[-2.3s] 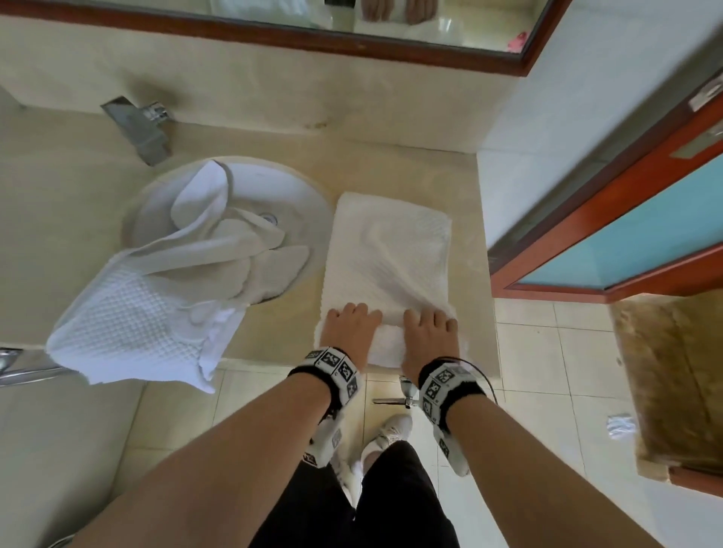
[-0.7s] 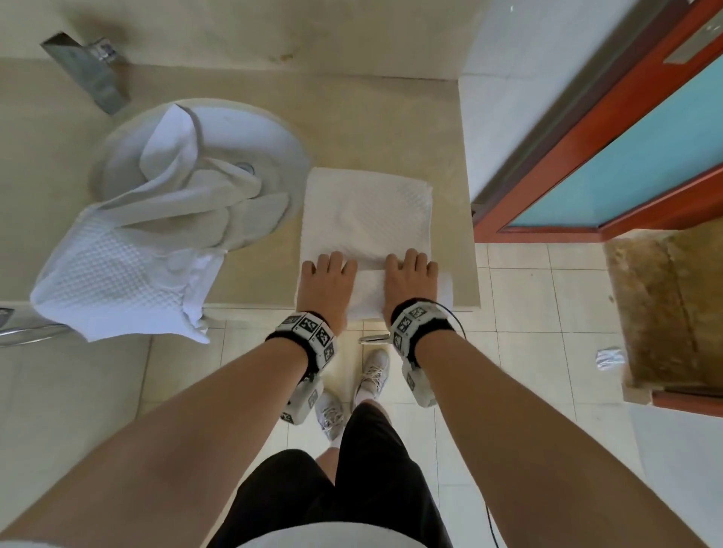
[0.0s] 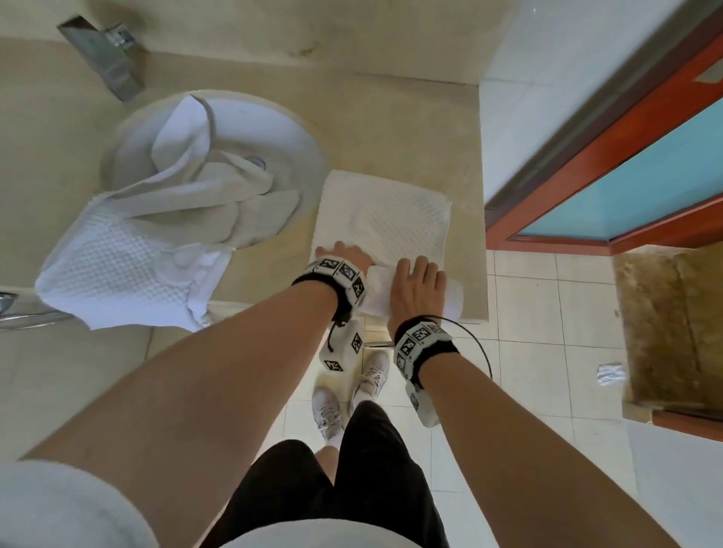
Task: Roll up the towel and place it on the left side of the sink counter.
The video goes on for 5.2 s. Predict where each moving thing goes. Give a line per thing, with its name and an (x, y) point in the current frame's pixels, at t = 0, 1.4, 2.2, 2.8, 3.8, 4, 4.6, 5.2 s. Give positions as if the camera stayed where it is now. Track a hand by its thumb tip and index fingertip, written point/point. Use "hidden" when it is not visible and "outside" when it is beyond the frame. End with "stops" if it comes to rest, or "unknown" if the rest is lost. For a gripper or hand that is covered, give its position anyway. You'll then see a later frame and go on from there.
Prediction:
white textured towel: (384, 246) (388, 210) (389, 201) (386, 191) (388, 171) (390, 165) stops
left hand: (354, 292)/(367, 263) (356, 264)/(366, 216) (361, 249)/(371, 202) (368, 223)/(378, 193) (360, 207)/(372, 161) (367, 193)/(377, 154) (365, 186)/(374, 149) (357, 186)/(381, 149)
right hand: (414, 301)/(406, 278) (411, 250)/(405, 216) (408, 243)/(400, 202) (411, 218)/(406, 184) (405, 207)/(404, 168) (407, 202)/(406, 160) (405, 193)/(404, 152) (418, 202)/(418, 159)

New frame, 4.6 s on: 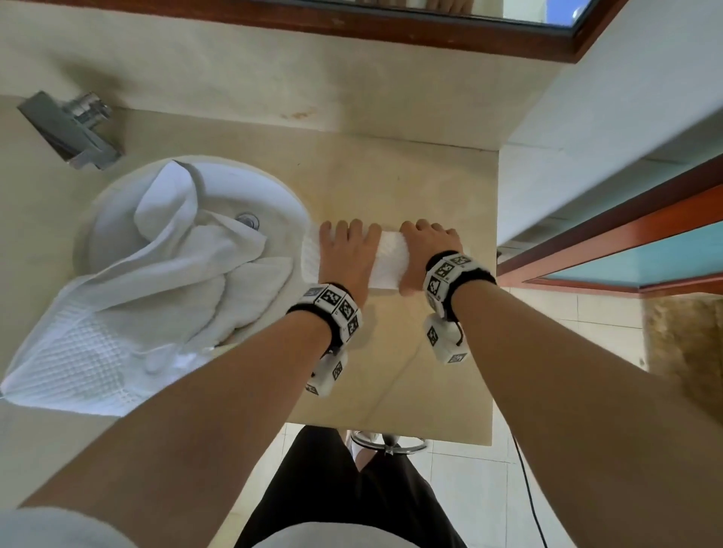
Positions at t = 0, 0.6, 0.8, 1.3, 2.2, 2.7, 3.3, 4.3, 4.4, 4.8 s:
white textured towel: (386, 260) (386, 262) (378, 282) (317, 294) outside outside outside outside stops
white textured towel: (141, 294) (141, 294) (141, 294) (141, 294) (141, 294) (141, 294) (141, 294) (141, 294) (141, 294) (158, 304)
left hand: (358, 278)/(370, 237) (349, 279)/(378, 236) (342, 284)/(374, 249) (275, 299)/(241, 236) outside outside outside outside (18, 187)/(17, 183) (157, 258)/(162, 219)
right hand: (403, 290)/(405, 238) (417, 298)/(419, 250) (394, 330)/(412, 282) (318, 368)/(354, 316) outside outside outside (59, 200)/(71, 209) (111, 218)/(128, 224) (214, 240)/(226, 227)

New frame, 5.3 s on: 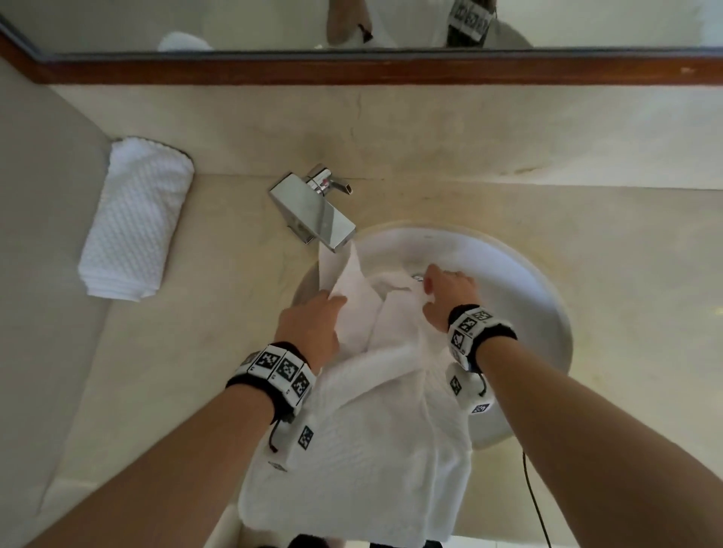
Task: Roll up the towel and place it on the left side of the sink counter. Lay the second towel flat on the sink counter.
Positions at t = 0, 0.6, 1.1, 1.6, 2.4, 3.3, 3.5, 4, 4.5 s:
white textured towel: (373, 401) (427, 410) outside outside (709, 354) (669, 387) (680, 404) (701, 449) (711, 448)
left hand: (329, 325)/(347, 292) (397, 342)/(400, 304) (582, 432)/(703, 322) outside (536, 263)/(546, 190) (593, 418)/(613, 358) (610, 432)/(606, 377) outside/(637, 490) outside/(649, 493)
right hand: (436, 302)/(427, 288) (578, 283)/(553, 256) outside outside outside outside outside outside outside

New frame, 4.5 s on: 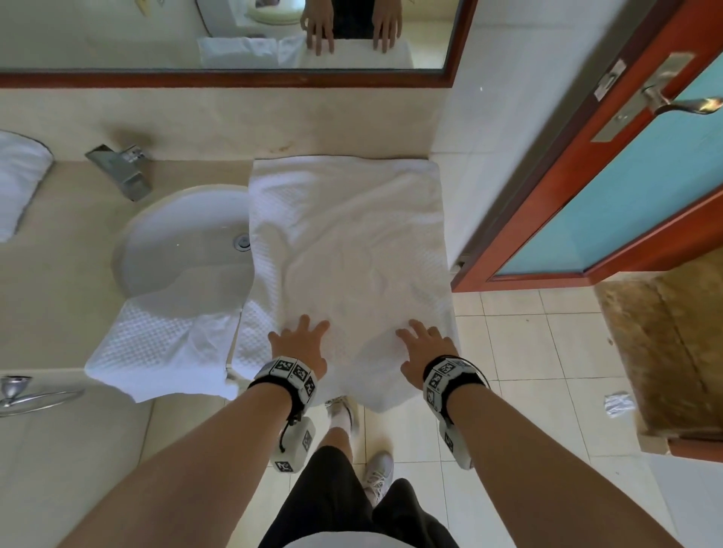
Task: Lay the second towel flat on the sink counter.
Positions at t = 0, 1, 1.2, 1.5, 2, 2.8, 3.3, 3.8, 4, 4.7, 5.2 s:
white textured towel: (350, 282) (337, 264) (336, 257) (332, 255) (362, 241) (382, 251) (380, 261) (381, 260) (379, 257) (383, 272) (383, 286)
left hand: (318, 358)/(327, 319) (288, 209)/(256, 181) (269, 214)/(262, 180) (247, 201)/(260, 189) (333, 174)/(341, 142) (381, 214)/(379, 193) (391, 243)/(373, 196) (383, 230)/(368, 196) (352, 258)/(362, 240) (385, 304)/(352, 260) (356, 328)/(354, 295)
right hand: (407, 361)/(399, 331) (381, 224)/(406, 195) (376, 230)/(402, 202) (370, 232)/(396, 200) (383, 238)/(401, 210) (393, 219)/(411, 208) (422, 222)/(423, 206) (386, 251)/(388, 247) (370, 274)/(372, 266) (408, 313)/(414, 296) (369, 341)/(381, 350)

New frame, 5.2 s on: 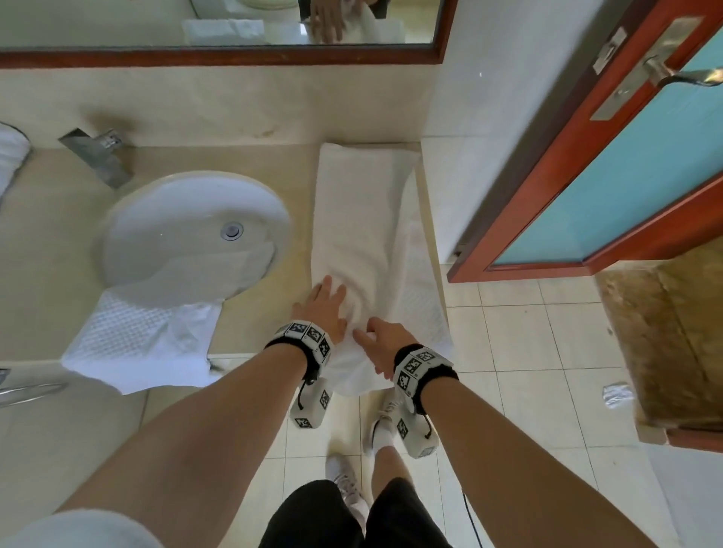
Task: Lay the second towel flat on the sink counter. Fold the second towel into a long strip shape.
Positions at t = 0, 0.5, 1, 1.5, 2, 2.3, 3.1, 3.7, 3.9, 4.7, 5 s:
white textured towel: (371, 275) (373, 287) (369, 282) (378, 278) (381, 261) (385, 262) (375, 244) (371, 224) (371, 229) (375, 258) (379, 264)
left hand: (343, 318)/(341, 284) (363, 337)/(339, 284) (367, 335)/(352, 282) (372, 334)/(367, 284) (376, 288)/(365, 271) (377, 288)/(367, 244) (347, 188)/(339, 179) (338, 163)/(342, 146) (341, 160)/(341, 145) (347, 271)/(345, 251) (339, 331)/(328, 332)
right hand: (354, 331)/(367, 341) (407, 350)/(412, 339) (411, 332)/(424, 306) (417, 306)/(426, 295) (432, 287)/(432, 268) (442, 274)/(442, 263) (397, 196)/(410, 180) (382, 172)/(399, 149) (382, 173)/(399, 148) (405, 291)/(409, 275) (428, 337)/(444, 340)

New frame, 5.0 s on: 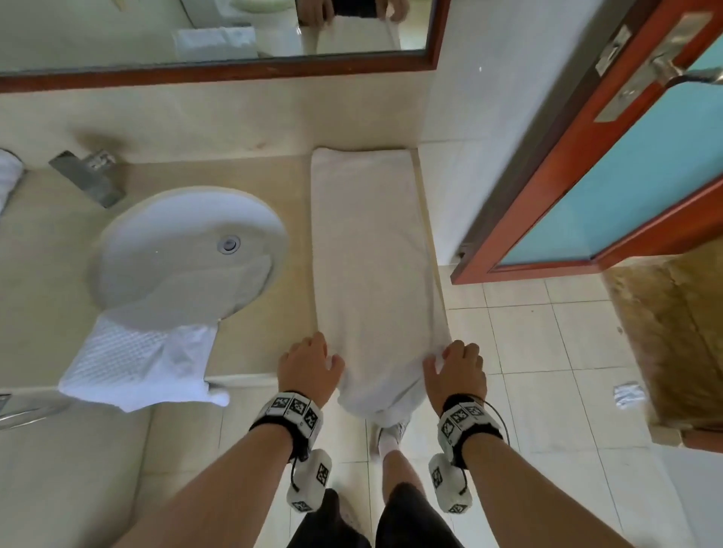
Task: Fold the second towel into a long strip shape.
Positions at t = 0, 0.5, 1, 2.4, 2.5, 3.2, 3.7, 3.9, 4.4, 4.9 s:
white textured towel: (376, 282) (375, 300) (378, 311) (368, 377) (367, 378) (347, 394) (355, 377) (359, 364) (367, 351) (368, 324)
left hand: (337, 353)/(325, 355) (356, 423)/(338, 388) (360, 411)/(345, 401) (331, 476)/(342, 454) (323, 466)/(340, 450) (280, 476)/(303, 472) outside/(316, 475) (325, 471)/(314, 459) (333, 464)/(340, 417) (351, 447)/(345, 426)
right hand: (428, 357)/(445, 358) (408, 396)/(430, 399) (436, 409)/(431, 408) (440, 480)/(446, 462) (443, 489)/(444, 456) outside/(413, 455) (405, 480)/(416, 481) (417, 466)/(425, 457) (405, 448)/(408, 429) (386, 455)/(388, 433)

